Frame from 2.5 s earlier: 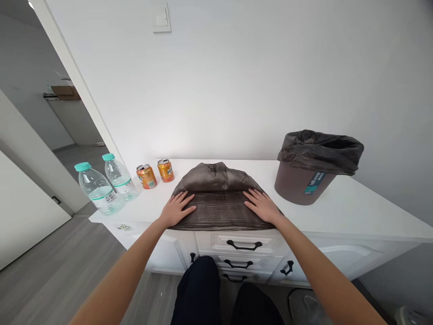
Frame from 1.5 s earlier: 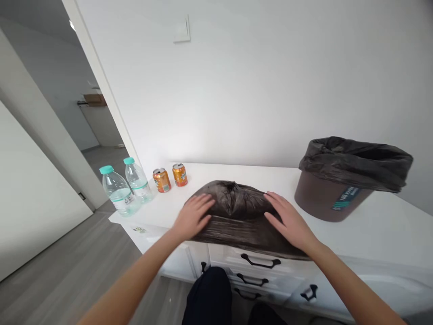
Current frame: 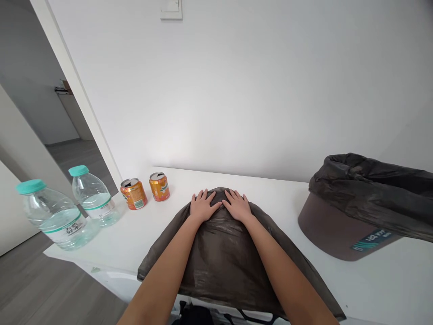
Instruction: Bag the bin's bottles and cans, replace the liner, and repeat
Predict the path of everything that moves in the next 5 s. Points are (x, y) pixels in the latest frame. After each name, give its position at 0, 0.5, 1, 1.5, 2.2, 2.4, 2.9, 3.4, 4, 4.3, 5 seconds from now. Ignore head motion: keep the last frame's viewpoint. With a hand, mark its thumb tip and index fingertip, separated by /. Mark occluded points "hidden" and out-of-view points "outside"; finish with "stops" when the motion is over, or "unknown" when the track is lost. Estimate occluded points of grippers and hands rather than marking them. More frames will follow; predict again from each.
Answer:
spare dark trash bag: (227, 253) (225, 248) (220, 250) (225, 247) (226, 246) (229, 246) (223, 251) (228, 251) (214, 248) (208, 249) (193, 253)
left hand: (221, 203)/(215, 193) (198, 200)/(197, 192) (207, 205)/(208, 196) (181, 206)/(181, 199) (179, 237)/(179, 221) (167, 238)/(168, 224) (209, 295)/(207, 262) outside/(331, 302) (210, 226)/(211, 223) unknown
right hand: (224, 200)/(226, 192) (245, 199)/(246, 191) (233, 203)/(232, 195) (252, 203)/(253, 196) (275, 237)/(272, 223) (283, 239)/(281, 224) (292, 289)/(285, 258) (353, 292)/(338, 266) (358, 307)/(338, 279) (344, 309)/(339, 282) (234, 205)/(228, 201)

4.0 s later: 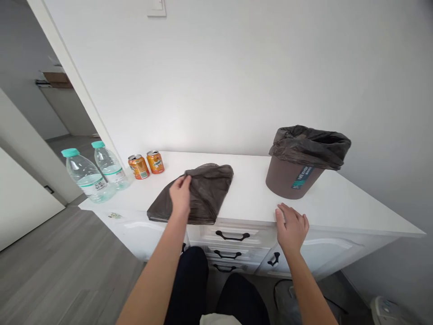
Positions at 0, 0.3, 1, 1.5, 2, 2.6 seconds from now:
spare dark trash bag: (198, 194) (193, 196) (184, 201) (178, 205) (181, 205) (183, 205)
right hand: (279, 211)/(277, 206) (274, 216)/(278, 208) (215, 173)/(211, 171) (200, 169)/(197, 170) (201, 177)/(197, 173) (198, 179)/(198, 173)

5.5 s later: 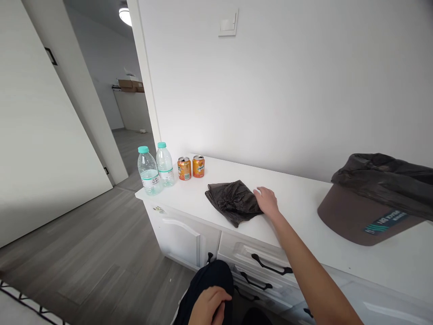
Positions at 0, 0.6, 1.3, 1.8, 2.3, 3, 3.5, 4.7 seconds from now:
spare dark trash bag: (234, 201) (238, 203) (237, 212) (234, 212) (233, 211) (231, 203) stops
right hand: (253, 189)/(252, 189) (266, 214)/(266, 222) (266, 226)/(262, 223) (246, 210)/(243, 202) (260, 219)/(256, 215) (255, 188)/(248, 186) (230, 200)/(225, 192) (241, 196)/(242, 189)

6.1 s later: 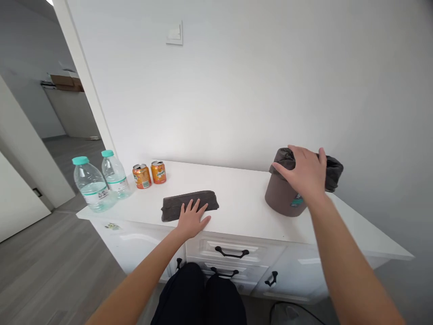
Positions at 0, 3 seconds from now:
spare dark trash bag: (189, 204) (292, 190)
brown plastic waste bin: (291, 191) (230, 202)
dark bin liner: (309, 168) (234, 168)
clear bottle with teal cap: (93, 185) (147, 92)
left hand: (211, 216)/(208, 204) (173, 108)/(150, 92)
right hand: (279, 163)/(288, 151) (238, 193)/(239, 166)

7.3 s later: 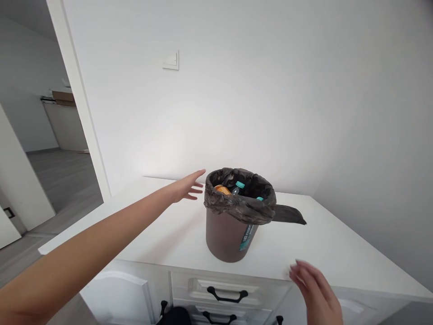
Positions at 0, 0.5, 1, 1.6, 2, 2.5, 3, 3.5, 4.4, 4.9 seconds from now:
dark bin liner: (240, 196) (240, 192) (240, 179) (242, 179) (241, 184) (240, 174) (241, 173) (242, 170) (237, 181) (239, 184)
left hand: (208, 170)/(205, 175) (208, 185)/(204, 186) (190, 159)/(193, 154) (183, 156)/(183, 162) (200, 163)/(194, 168) (171, 148)/(170, 153) (191, 180)/(191, 175) (202, 151)/(211, 153) (241, 184)/(240, 179) (256, 176)/(257, 169)
right hand: (298, 267)/(292, 259) (281, 193)/(282, 197) (301, 172)/(303, 169) (321, 178)/(315, 180) (299, 193)/(300, 193) (319, 172)/(320, 174) (291, 194)/(288, 184) (296, 154)/(289, 155) (230, 164)/(235, 176) (222, 165)/(216, 173)

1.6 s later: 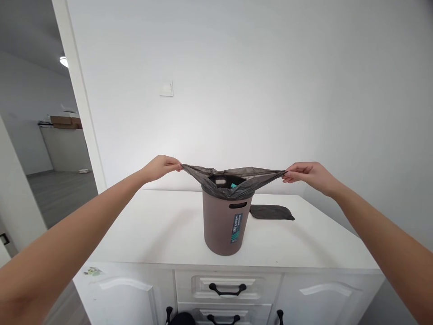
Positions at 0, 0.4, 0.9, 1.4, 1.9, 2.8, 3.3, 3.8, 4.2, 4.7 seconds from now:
left hand: (182, 167)/(182, 172) (195, 171)/(191, 175) (172, 161)/(172, 165) (189, 185)/(189, 182) (197, 161)/(204, 163) (229, 184)/(228, 181) (239, 177)/(241, 172) (231, 163)/(238, 175) (226, 160)/(231, 169) (226, 160)/(229, 162)
right hand: (285, 174)/(284, 177) (266, 185)/(270, 186) (287, 171)/(289, 173) (271, 191)/(270, 184) (271, 158)/(265, 160) (218, 169)/(223, 179) (211, 170)/(208, 177) (235, 165)/(236, 164) (227, 180)/(226, 179) (221, 175)/(221, 177)

